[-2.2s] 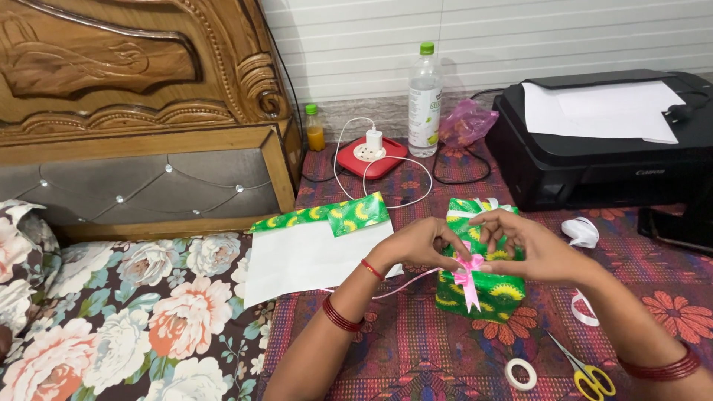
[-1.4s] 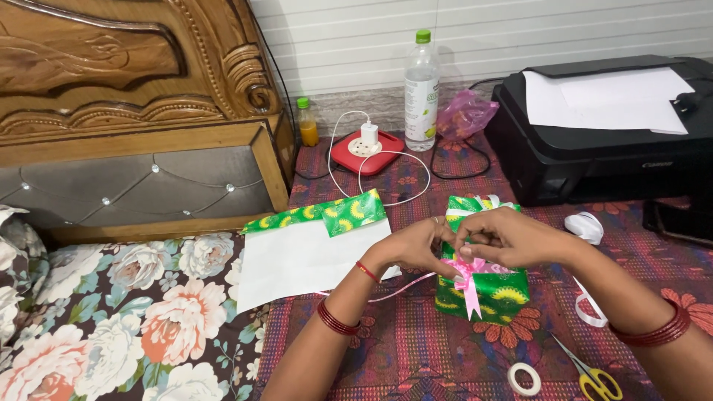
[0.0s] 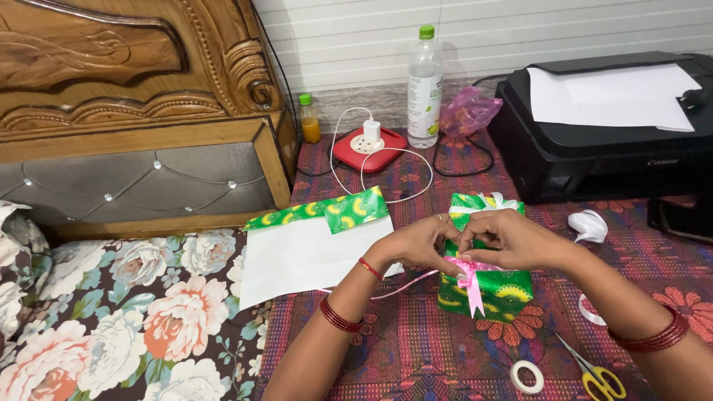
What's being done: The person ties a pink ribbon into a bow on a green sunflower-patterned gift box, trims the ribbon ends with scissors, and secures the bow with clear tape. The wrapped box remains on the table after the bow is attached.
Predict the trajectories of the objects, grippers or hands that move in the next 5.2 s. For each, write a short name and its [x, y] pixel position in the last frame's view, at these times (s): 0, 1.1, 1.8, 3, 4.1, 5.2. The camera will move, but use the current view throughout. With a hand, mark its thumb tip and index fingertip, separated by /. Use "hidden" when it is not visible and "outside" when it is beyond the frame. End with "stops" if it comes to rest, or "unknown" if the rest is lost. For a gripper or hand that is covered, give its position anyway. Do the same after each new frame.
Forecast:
small roll of clear tape: [527, 376] [527, 376] [527, 376] [527, 376] [532, 375] [559, 387]
yellow-handled scissors: [593, 373] [593, 373] [593, 373] [593, 373] [616, 383] outside
pink ribbon bow: [469, 273] [469, 268] [464, 267] [481, 272] [491, 270] [491, 270]
left hand: [458, 280]/[457, 256] [458, 279]/[461, 225] [456, 279]/[460, 212] [496, 305]/[478, 260] outside/[547, 360] outside/[580, 352]
right hand: [469, 262]/[465, 251] [464, 258]/[477, 240] [469, 269]/[483, 232] [570, 334]/[575, 324] [617, 393]/[616, 371] outside/[586, 380]

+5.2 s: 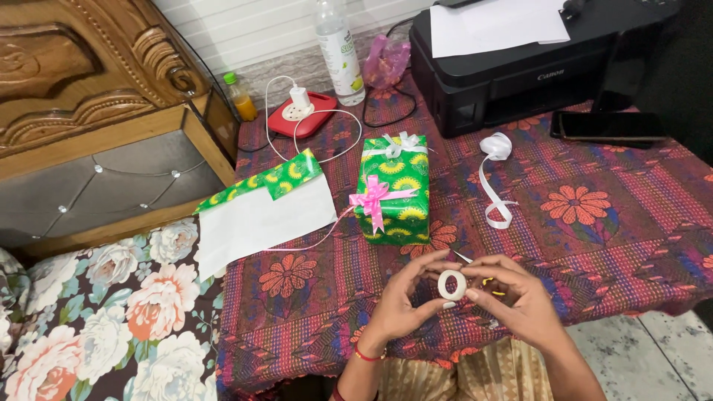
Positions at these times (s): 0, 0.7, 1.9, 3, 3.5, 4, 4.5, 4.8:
small roll of clear tape: [451, 285] [462, 288] [463, 306] [451, 295] [451, 308] [453, 316] stops
yellow-handled scissors: [486, 278] [486, 278] [486, 278] [505, 278] [509, 328] [513, 331] [505, 328] [505, 327]
left hand: [453, 306]/[447, 250] [468, 310]/[470, 269] [479, 315]/[487, 292] [460, 313]/[462, 271] [460, 326]/[468, 283] [462, 334]/[474, 291] [467, 338]/[480, 295] [468, 338]/[481, 294]
right hand: [473, 294]/[464, 273] [481, 296]/[479, 287] [496, 286]/[493, 277] [502, 286]/[507, 263] [515, 340]/[501, 319] [518, 344]/[505, 326] [512, 337]/[495, 321] [512, 341]/[497, 322]

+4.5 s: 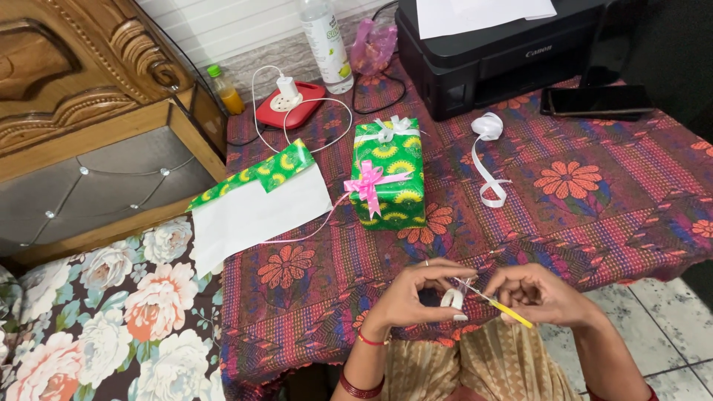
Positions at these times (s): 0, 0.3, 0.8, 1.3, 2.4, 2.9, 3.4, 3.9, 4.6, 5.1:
small roll of clear tape: [451, 300] [451, 299] [446, 298] [445, 296] [429, 271] stops
yellow-handled scissors: [497, 304] [497, 303] [503, 268] [479, 251] stops
cut piece of clear tape: hidden [464, 282] [464, 256] [461, 253] [467, 254] [459, 248] [413, 209] [371, 179] stops
left hand: [461, 316]/[472, 273] [462, 316]/[473, 272] [453, 317]/[459, 251] [453, 316]/[457, 243] [439, 288]/[425, 224] [345, 223]/[350, 204] [343, 169]/[354, 158] [348, 183]/[354, 159] [347, 186]/[357, 150] [348, 186]/[355, 150]
right hand: [505, 313]/[488, 299] [506, 317]/[490, 299] [508, 278]/[506, 260] [484, 266]/[478, 252] [476, 260]/[473, 259] [467, 251]/[463, 249] [423, 214]/[420, 214] [378, 179]/[383, 191] stops

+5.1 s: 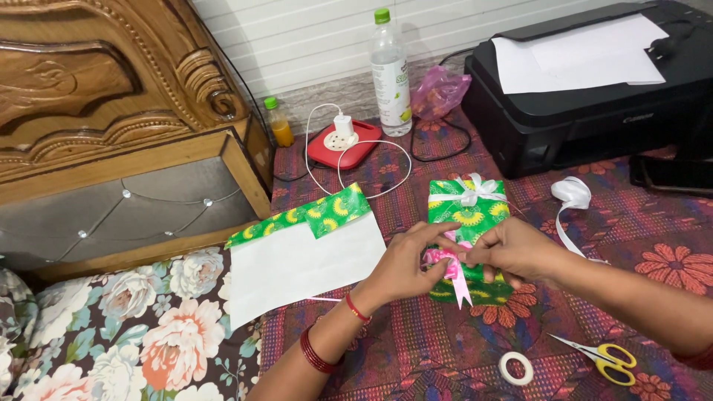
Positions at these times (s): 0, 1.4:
right hand: [469, 258]/[472, 270] [456, 266]/[493, 267]

